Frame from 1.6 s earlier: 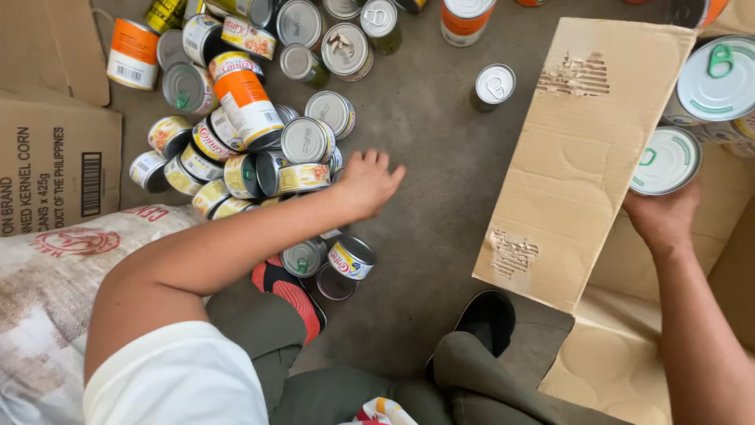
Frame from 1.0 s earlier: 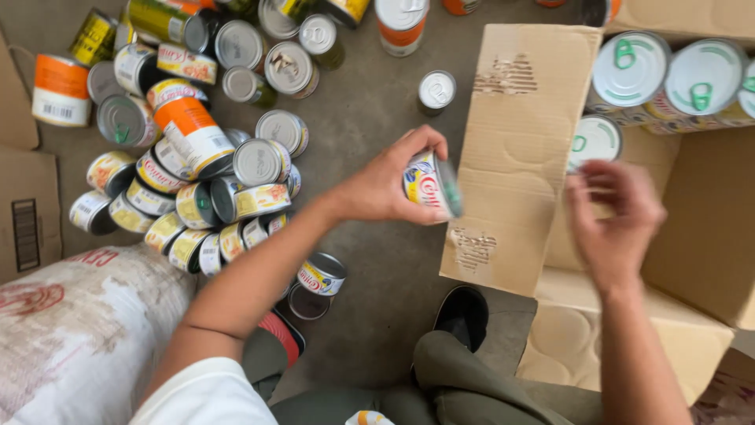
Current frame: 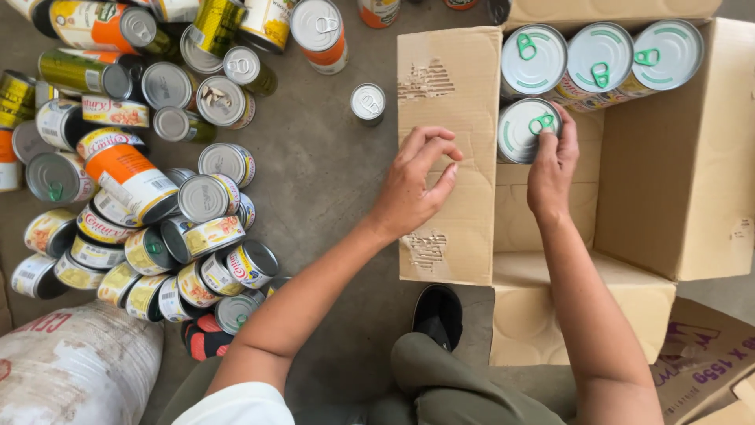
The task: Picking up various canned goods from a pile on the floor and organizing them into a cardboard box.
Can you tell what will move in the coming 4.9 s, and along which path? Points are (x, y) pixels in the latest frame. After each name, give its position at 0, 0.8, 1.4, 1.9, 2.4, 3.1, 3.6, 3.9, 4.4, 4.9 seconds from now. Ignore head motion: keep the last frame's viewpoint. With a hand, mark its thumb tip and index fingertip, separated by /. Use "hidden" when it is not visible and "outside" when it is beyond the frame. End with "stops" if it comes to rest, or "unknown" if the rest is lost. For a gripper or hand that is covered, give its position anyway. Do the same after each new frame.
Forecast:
short tuna can with green pull tab: (208, 198) (168, 223) (282, 186) (662, 120) (560, 136) (583, 139) (583, 139) hidden hidden hidden
short tuna can with yellow and white label: (214, 235) (214, 235) (214, 235) (214, 235) (197, 234) (402, 186) (482, 160) (613, 158) (573, 137) (570, 140)
left hand: (452, 169)/(453, 157) (236, 219)/(190, 168) (341, 204)/(298, 119) (317, 228)/(333, 180) (252, 270)/(257, 223) (384, 187)/(383, 151) (448, 168)/(443, 147) (486, 228)/(480, 171) (325, 185)/(310, 149) (252, 222)/(260, 197)
right hand: (546, 129)/(547, 106) (516, 117)/(524, 104) (403, 192)/(400, 158) (655, 124)/(676, 112) (560, 143)/(579, 123) (624, 133)/(648, 118) (505, 177)/(517, 147) (575, 162)/(653, 125) (580, 123)/(590, 123) (577, 127)/(574, 119)

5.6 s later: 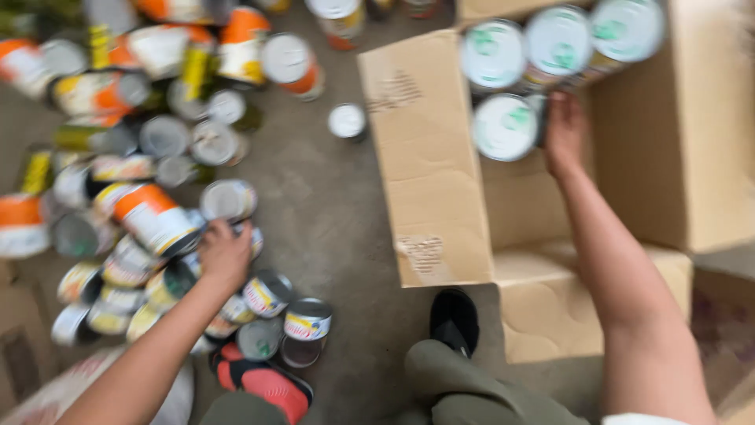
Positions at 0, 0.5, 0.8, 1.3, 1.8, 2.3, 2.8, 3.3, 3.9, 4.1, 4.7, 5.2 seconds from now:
short tuna can with green pull tab: (244, 241) (253, 235) (342, 195) (564, 108) (567, 100) (560, 107) (555, 103) (555, 103) (555, 103) hidden hidden hidden
short tuna can with green pull tab: (228, 202) (228, 202) (228, 202) (228, 202) (244, 192) (253, 193) (337, 145) (427, 163) (583, 79) (571, 88) (563, 89) (581, 81)
left hand: (238, 245)/(244, 222) (265, 257)/(240, 216) (335, 205)/(339, 176) (388, 197)/(345, 135) (265, 210)/(232, 171) (267, 210)/(241, 170) (292, 122)/(355, 137) (433, 225)/(384, 125) (429, 165)/(415, 116) (427, 165)/(418, 127) (460, 216)/(462, 167) (412, 207)/(400, 161)
right hand: (560, 97)/(556, 93) (603, 100)/(600, 104) (546, 146)/(549, 145) (563, 112)/(589, 87) (565, 98)/(573, 95) (564, 105)/(565, 102) (495, 140)/(501, 130) (448, 151)/(439, 130) (624, 58)/(603, 76) (612, 66)/(587, 62) (614, 71)/(587, 56) (462, 99)/(511, 31)

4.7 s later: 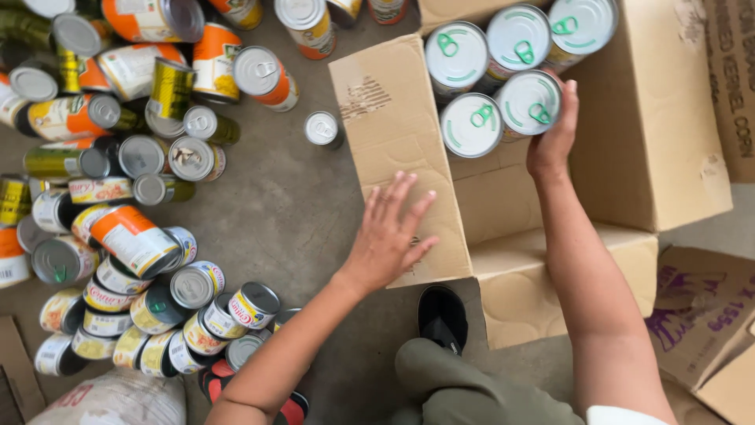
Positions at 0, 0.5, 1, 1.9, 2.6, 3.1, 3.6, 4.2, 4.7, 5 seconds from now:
short tuna can with green pull tab: (527, 104) (540, 90) stops
short tuna can with yellow and white label: (195, 158) (195, 158) (195, 158) (255, 163) (416, 173) (614, 144) (562, 124) (578, 106) hidden hidden
left hand: (435, 240)/(431, 192) (387, 234)/(369, 191) (218, 193)/(165, 189) (252, 196)/(221, 157) (381, 233)/(353, 179) (430, 236)/(427, 195) (431, 204)/(429, 179) (417, 200)/(415, 178) (283, 156)/(270, 146) (155, 158)/(110, 143)
right hand: (573, 85)/(547, 72) (425, 125)/(467, 57) (420, 115)/(458, 49) (425, 112)/(461, 52) (423, 199)/(381, 170) (620, 145)/(586, 130) (576, 135)/(570, 130) (587, 129)/(583, 115) (564, 94)/(554, 83) (576, 103)/(569, 99)

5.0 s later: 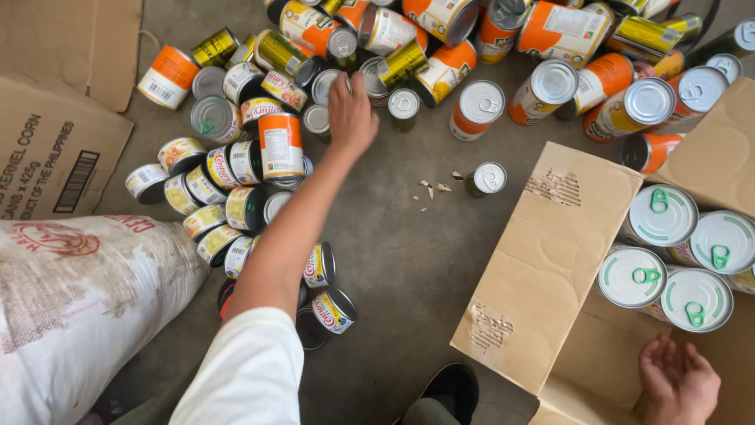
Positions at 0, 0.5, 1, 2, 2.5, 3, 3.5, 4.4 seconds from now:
short tuna can with green pull tab: (328, 87) (361, 115) (466, 161) (720, 390) (749, 378) (740, 336) stops
short tuna can with green pull tab: (374, 80) (374, 80) (374, 80) (374, 80) (374, 80) (374, 80) (381, 73) (425, 192)
left hand: (367, 107)/(357, 75) (368, 133)/(354, 84) (485, 210)/(469, 132) (570, 410)/(596, 389) (570, 409)/(597, 389) (475, 197)/(469, 174) (398, 89)/(368, 66) (420, 195)/(440, 173)
right hand: (692, 351)/(687, 341) (708, 379)/(719, 368) (595, 342)/(588, 321) (696, 388)/(686, 386) (700, 383)/(703, 372) (693, 350)/(679, 338) (690, 316)/(662, 314) (618, 358)/(647, 337)

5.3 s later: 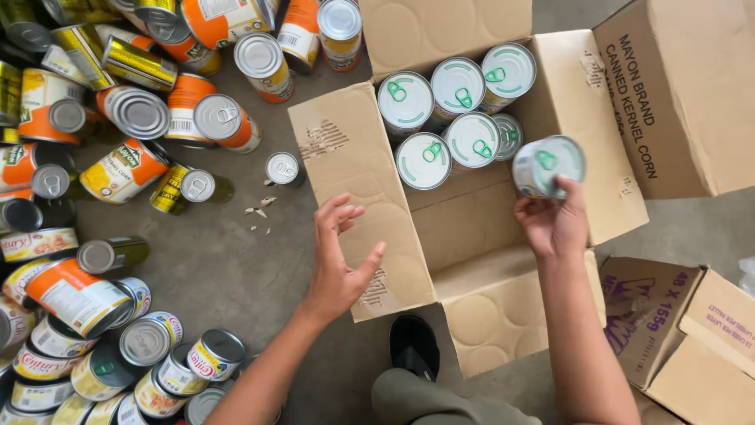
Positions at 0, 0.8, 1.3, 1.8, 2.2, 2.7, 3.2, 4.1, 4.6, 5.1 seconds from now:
short tuna can with green pull tab: (549, 166) (534, 138) (529, 140) (522, 143) (515, 146) (515, 146) (515, 146) hidden hidden hidden
short Century tuna can: (215, 354) (215, 354) (221, 350) (228, 347) (335, 247) (496, 195) (537, 154) (534, 141) stops
short Century tuna can: (262, 380) (262, 380) (262, 380) (262, 380) (262, 380) (262, 380) (262, 380) (262, 380) (262, 380) (277, 337)
left hand: (382, 247)/(352, 205) (368, 243)/(355, 213) (243, 357)/(253, 320) (242, 345)/(222, 297) (302, 232)/(346, 221) (410, 255)/(385, 190) (406, 245)/(405, 211) (411, 258)/(414, 231) (243, 340)/(239, 308) (278, 343)/(276, 334)
right hand: (566, 176)/(555, 172) (548, 155)/(548, 151) unknown

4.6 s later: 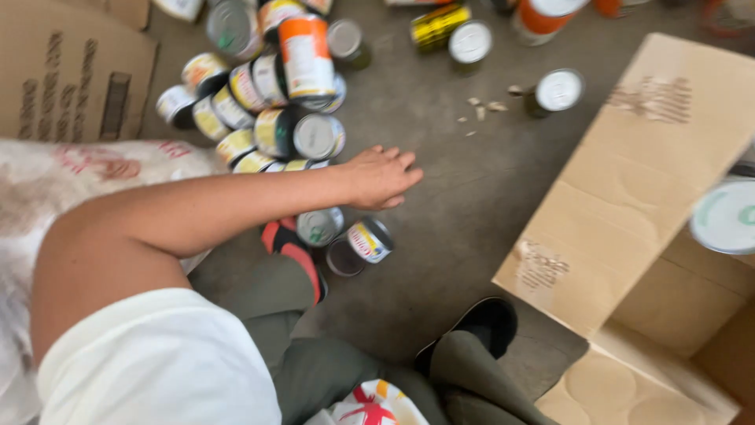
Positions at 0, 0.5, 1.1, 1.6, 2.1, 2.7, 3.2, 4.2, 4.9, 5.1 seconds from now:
short Century tuna can: (369, 240) (411, 220) (693, 258) (640, 264) (642, 260) (693, 267) (693, 267) hidden hidden hidden
short tuna can with dark base: (346, 256) (346, 256) (346, 256) (361, 249) (433, 288) (624, 250) (690, 322) (652, 274) (648, 261) (636, 258)
left hand: (401, 202)/(418, 176) (416, 227)/(412, 217) (482, 281)/(519, 233) (364, 265)/(390, 261) (428, 296)/(452, 280) (626, 259)/(614, 218) (633, 342)/(669, 310) (596, 280)/(617, 275) (519, 165)/(536, 143) (377, 141)/(387, 122)

